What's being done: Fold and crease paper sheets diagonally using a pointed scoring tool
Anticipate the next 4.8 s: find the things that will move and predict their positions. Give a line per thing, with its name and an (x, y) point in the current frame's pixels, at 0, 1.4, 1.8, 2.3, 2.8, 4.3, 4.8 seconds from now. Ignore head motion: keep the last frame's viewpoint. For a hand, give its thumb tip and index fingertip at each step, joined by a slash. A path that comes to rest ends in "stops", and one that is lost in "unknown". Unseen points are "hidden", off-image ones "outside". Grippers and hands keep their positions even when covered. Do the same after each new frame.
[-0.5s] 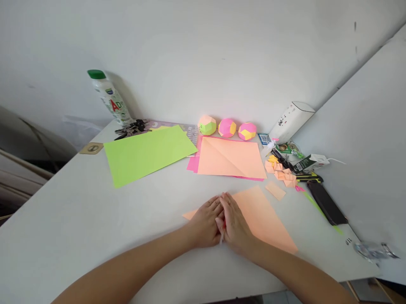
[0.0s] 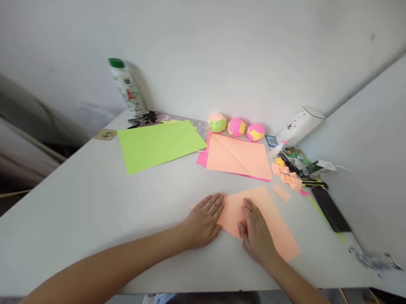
diagonally folded peach paper sheet: (247, 221) (247, 221) (230, 224) (237, 226) (238, 223) (226, 203) (226, 203)
red and white pen-like scoring tool: (243, 230) (214, 219) (241, 251) (249, 273) (285, 263) (246, 190) (246, 190)
left hand: (222, 227)/(225, 204) (209, 223)/(213, 202) (209, 223)/(215, 205) (227, 219)/(230, 208) (234, 220)/(235, 209) (236, 219)/(235, 203) (235, 218)/(234, 202)
right hand: (242, 223)/(241, 206) (216, 215)/(212, 203) (242, 242)/(237, 226) (253, 260)/(245, 242) (269, 242)/(263, 245) (233, 188)/(238, 193) (233, 188)/(238, 192)

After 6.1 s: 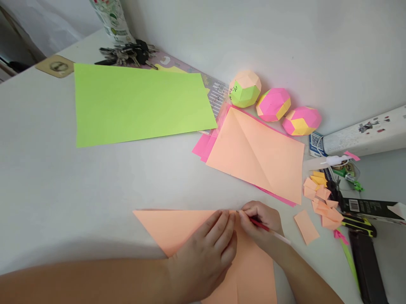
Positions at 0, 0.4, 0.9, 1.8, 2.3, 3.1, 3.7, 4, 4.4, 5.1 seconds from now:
diagonally folded peach paper sheet: (222, 258) (222, 258) (228, 245) (221, 241) (218, 227) stops
red and white pen-like scoring tool: (262, 225) (288, 216) (273, 214) (276, 276) outside outside stops
left hand: (231, 261)/(237, 232) (232, 254)/(233, 229) (224, 223)/(227, 204) (224, 286)/(227, 233) (221, 287)/(217, 272) (219, 294)/(217, 265) stops
right hand: (242, 213)/(247, 223) (270, 198)/(273, 207) (255, 200)/(254, 204) (255, 256)/(250, 253) (248, 284)/(247, 290) outside stops

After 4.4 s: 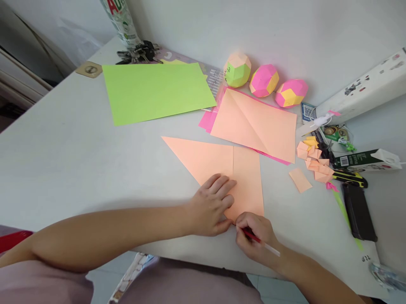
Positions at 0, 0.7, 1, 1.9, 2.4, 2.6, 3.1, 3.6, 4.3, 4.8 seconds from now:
diagonally folded peach paper sheet: (225, 171) (225, 171) (225, 171) (228, 188) (223, 197) stops
red and white pen-like scoring tool: (254, 238) (254, 238) (254, 238) (295, 193) (307, 194) (307, 194) (261, 193) (265, 193) (268, 193) (270, 192)
small peach paper rectangle: (300, 180) (300, 180) (300, 180) (300, 180) (296, 178) (295, 179) (246, 178) (249, 180) (248, 183) (248, 180)
left hand: (231, 221)/(227, 205) (231, 220)/(227, 206) (230, 220)/(227, 205) (225, 201)/(227, 170) (222, 218)/(231, 186) (222, 222)/(231, 186) (215, 227)/(227, 185) (244, 192)/(237, 185) (245, 182)/(251, 181) (245, 179)/(251, 180)
right hand: (242, 228)/(244, 236) (241, 228)/(243, 236) (242, 229)/(243, 236) (288, 180)/(279, 179) (305, 194)/(302, 193) (305, 195)/(303, 197) (267, 193)/(256, 196) (267, 191)/(254, 187) (260, 191)/(255, 190) (264, 189)/(257, 186)

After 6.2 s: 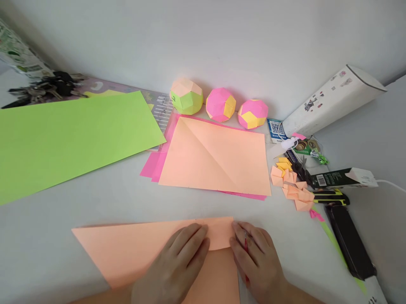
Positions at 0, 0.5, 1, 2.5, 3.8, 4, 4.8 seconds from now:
red and white pen-like scoring tool: (247, 256) (246, 255) (258, 246) (256, 243) (254, 250) (254, 249) (257, 246)
left hand: (195, 255)/(212, 243) (195, 255)/(213, 243) (191, 255)/(214, 242) (209, 285)/(226, 255) (205, 279)/(225, 251) (207, 278)/(224, 250) (213, 284)/(224, 250)
right hand: (242, 247)/(230, 241) (243, 243)/(231, 241) (246, 235)/(235, 238) (241, 237)/(240, 243) (243, 241)/(238, 248) (243, 239)/(237, 245) (240, 238)/(238, 242)

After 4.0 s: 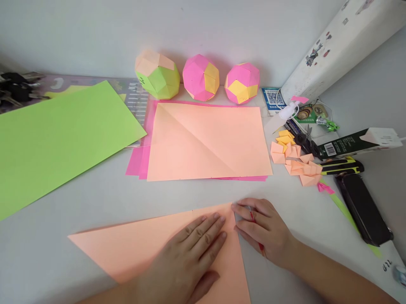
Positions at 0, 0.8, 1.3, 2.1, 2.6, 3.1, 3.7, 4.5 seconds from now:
red and white pen-like scoring tool: (257, 231) (259, 229) (259, 229) (259, 228) (259, 228) (259, 229) (258, 234) (225, 226)
left hand: (212, 263)/(227, 235) (218, 268)/(226, 236) (218, 268)/(225, 236) (218, 266)/(226, 237) (218, 266)/(226, 237) (217, 266)/(226, 236) (218, 265)/(224, 235) (222, 264)/(217, 232)
right hand: (245, 223)/(239, 230) (241, 223)/(238, 227) (241, 224)/(241, 230) (241, 224)/(240, 227) (241, 224)/(240, 229) (241, 223)/(242, 230) (246, 223)/(238, 229) (231, 215)/(205, 208)

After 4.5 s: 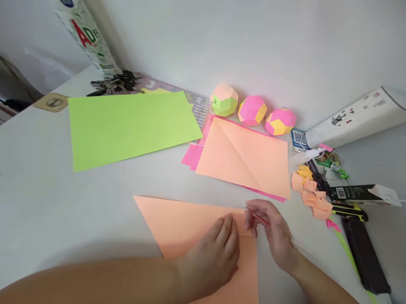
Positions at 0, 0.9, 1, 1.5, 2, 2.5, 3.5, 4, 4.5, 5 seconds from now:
diagonally folded peach paper sheet: (206, 249) (206, 249) (206, 249) (206, 249) (206, 249) (206, 249) (213, 253) (208, 238) (205, 233) (205, 233)
red and white pen-like scoring tool: (265, 223) (254, 220) (254, 220) (254, 221) (254, 221) (262, 211) outside (261, 269) (263, 298) outside
small peach paper rectangle: (240, 224) (241, 225) (240, 226) (240, 226) (240, 227) (242, 224) (244, 283) (234, 255) (232, 279) (231, 287)
left hand: (239, 263)/(238, 235) (235, 260)/(239, 235) (235, 261)/(239, 236) (235, 262)/(239, 236) (235, 262)/(239, 236) (236, 261)/(238, 236) (228, 221)/(223, 224) (212, 256)/(217, 215) (217, 256)/(227, 241) (224, 272)/(223, 262)
right hand: (273, 215)/(246, 208) (234, 209)/(241, 218) (234, 209)/(240, 218) (234, 210)/(241, 219) (235, 209)/(240, 219) (246, 200)/(248, 203) (259, 299)/(248, 294) (252, 265)/(242, 271) (246, 292)/(243, 296) outside

